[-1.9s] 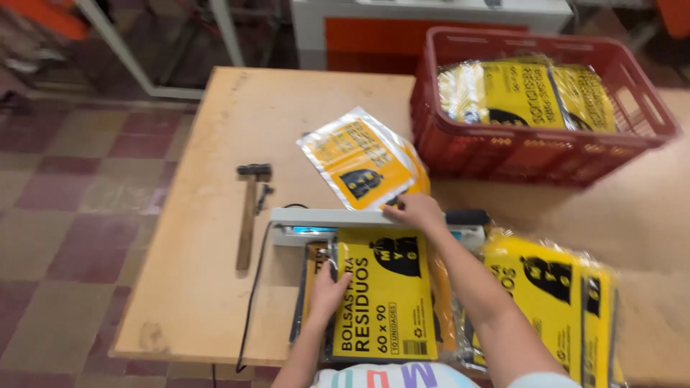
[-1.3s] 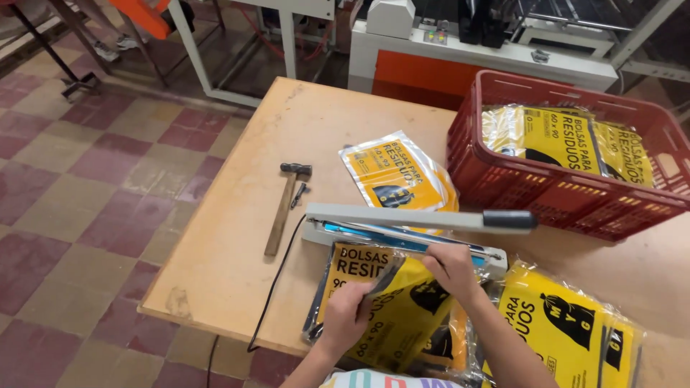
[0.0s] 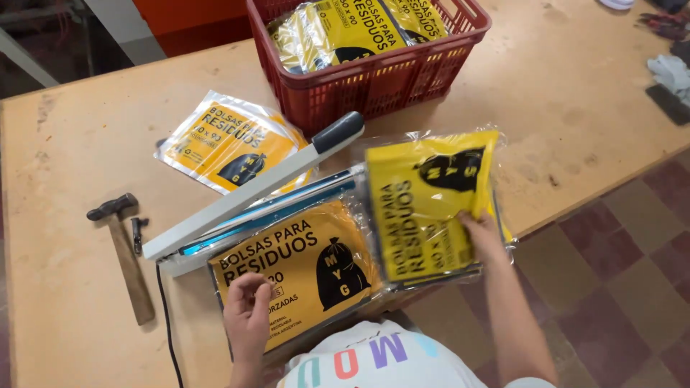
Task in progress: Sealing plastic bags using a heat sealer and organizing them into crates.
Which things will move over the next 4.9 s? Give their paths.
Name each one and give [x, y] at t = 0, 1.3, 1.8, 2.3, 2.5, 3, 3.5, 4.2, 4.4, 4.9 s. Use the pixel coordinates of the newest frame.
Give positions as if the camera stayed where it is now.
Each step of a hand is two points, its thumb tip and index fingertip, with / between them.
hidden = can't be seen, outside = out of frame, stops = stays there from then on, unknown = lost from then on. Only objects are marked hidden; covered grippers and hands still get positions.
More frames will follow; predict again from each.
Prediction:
yellow 60x90 garbage bag pack: [431, 207] hidden hidden hidden hidden [441, 226] stops
yellow 60x90 garbage bag pack: [350, 27] [350, 27] [363, 28] outside [407, 27] [302, 367] [285, 311] [296, 283] stops
left hand: [266, 287]/[267, 280] [298, 275]/[296, 274] unknown

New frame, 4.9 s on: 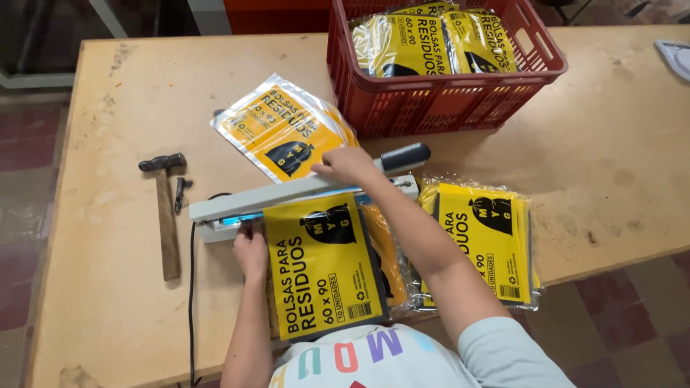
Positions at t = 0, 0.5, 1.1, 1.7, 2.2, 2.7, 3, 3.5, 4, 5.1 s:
yellow 60x90 garbage bag pack: [321, 265] [327, 254] [325, 244] [326, 281] [328, 351] [323, 381] [333, 374] [395, 279] [508, 241] [530, 244]
left hand: [260, 223]/[260, 224] [276, 236]/[273, 241] [287, 250]/[283, 249] [294, 259]/[292, 254] [283, 280]/[289, 272] [246, 301]/[257, 307] [247, 302]/[257, 302] [264, 295]/[269, 289] [332, 271]/[332, 262] [325, 299]/[304, 289]
right hand: [310, 166]/[330, 172] [307, 184]/[334, 191] [307, 180]/[335, 184] [309, 178]/[331, 184] [313, 227]/[301, 203] [320, 223]/[312, 222] [324, 219]/[322, 220] [374, 268]/[371, 249] [499, 251]/[523, 235] [374, 271]/[357, 248]

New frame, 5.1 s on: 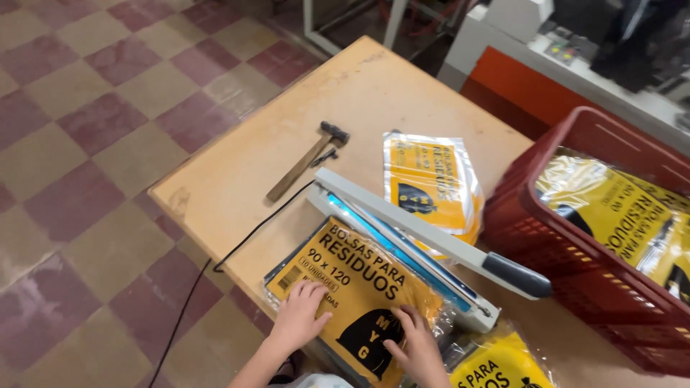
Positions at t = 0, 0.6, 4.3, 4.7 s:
left hand: [332, 314]/[327, 291] [304, 330]/[315, 294] unknown
right hand: [385, 341]/[392, 310] [359, 353]/[374, 330] unknown

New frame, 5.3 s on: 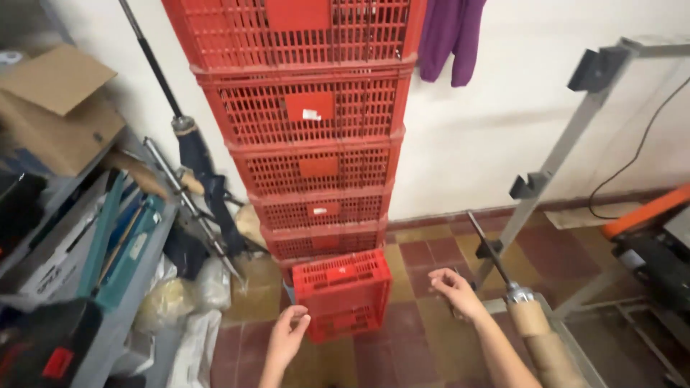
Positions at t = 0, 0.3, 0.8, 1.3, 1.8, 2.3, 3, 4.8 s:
shallow bright red crate: [342, 293] [342, 293] [342, 293] [342, 293] [334, 302] [366, 302] outside hidden
left hand: [308, 318]/[307, 313] [296, 229]/[296, 224] [288, 175]/[285, 166] [339, 288]/[337, 282] [346, 309]/[344, 296] [379, 296]/[370, 291] outside unknown
right hand: [433, 282]/[431, 280] [420, 227]/[418, 224] [386, 187]/[388, 181] [403, 273]/[405, 272] outside outside outside unknown

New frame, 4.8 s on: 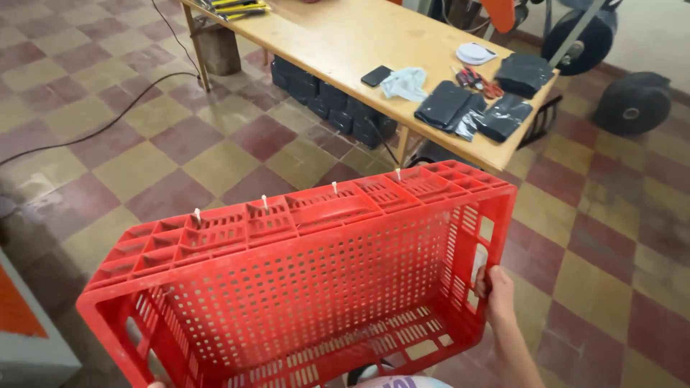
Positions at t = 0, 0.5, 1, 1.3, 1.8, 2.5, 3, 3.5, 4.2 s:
yellow 60x90 garbage bag pack: hidden outside outside outside outside outside [234, 9] [224, 12] outside
stack of yellow garbage bag packs: [235, 8] [235, 8] [235, 8] [235, 8] [235, 8] [235, 8] [235, 16] [228, 17] outside
shallow bright red crate: [307, 286] [237, 152] [221, 46] [270, 23] [312, 20] [317, 24] stops
right hand: [489, 269]/[482, 283] [387, 124]/[381, 134] [340, 53]/[339, 60] [358, 43]/[357, 47] [375, 35]/[374, 43] outside outside/[255, 18] [230, 4]/[237, 17] outside

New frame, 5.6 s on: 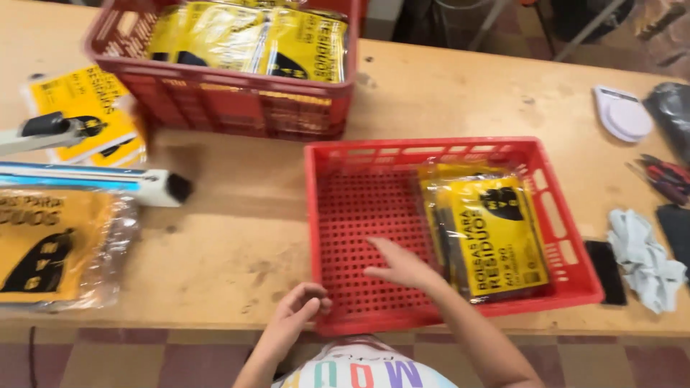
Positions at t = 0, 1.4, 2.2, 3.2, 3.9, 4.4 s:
deep dark red crate: [229, 63] [229, 63] [182, 20] [144, 7] [138, 14] [142, 15]
bunch of empty orange printed sleeves: [86, 113] [86, 113] [86, 113] [133, 130] [119, 125] [74, 100]
left hand: [319, 302]/[324, 296] [82, 303]/[91, 298] [11, 248]/[14, 239] [164, 113]/[179, 99] [148, 90]/[149, 91] [103, 69]/[104, 71]
right hand: [364, 270]/[369, 237] [218, 68]/[240, 68] [50, 38]/[101, 50] [102, 57]/[127, 57] [112, 58]/[137, 59] [114, 62]/[139, 58]

